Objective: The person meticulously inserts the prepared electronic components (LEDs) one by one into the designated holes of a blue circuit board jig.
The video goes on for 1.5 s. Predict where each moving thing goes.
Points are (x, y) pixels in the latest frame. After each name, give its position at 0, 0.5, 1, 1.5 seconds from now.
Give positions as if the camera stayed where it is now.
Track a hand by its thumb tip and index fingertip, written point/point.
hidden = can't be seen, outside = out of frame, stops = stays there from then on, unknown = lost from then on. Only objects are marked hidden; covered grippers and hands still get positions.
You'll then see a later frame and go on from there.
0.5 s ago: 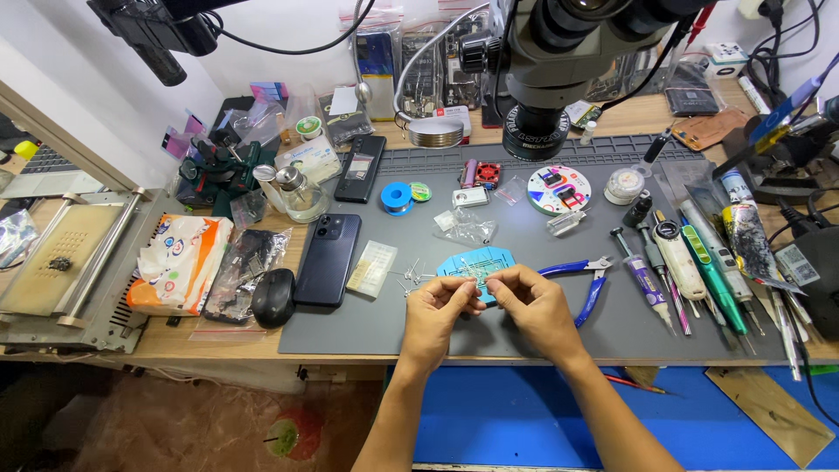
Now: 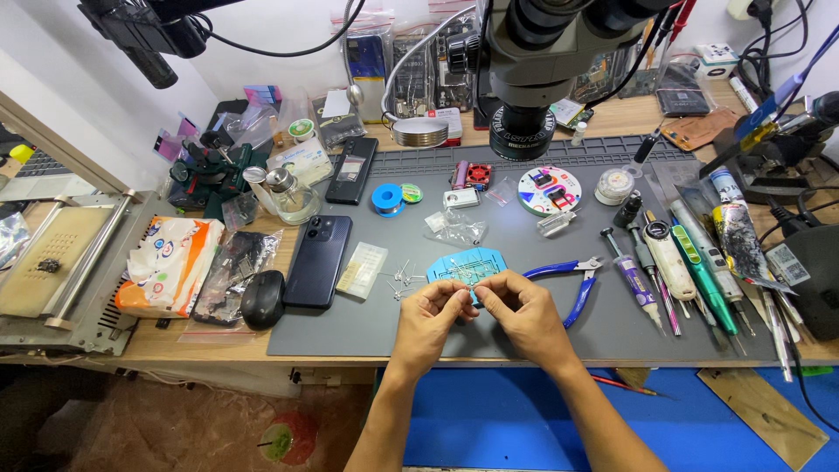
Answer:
small clear LED with wire legs: (469, 283) (473, 293) (473, 294) (450, 267)
left hand: (465, 292)/(468, 288) (471, 300)/(475, 296) (473, 300)/(477, 297) (448, 277)/(449, 272)

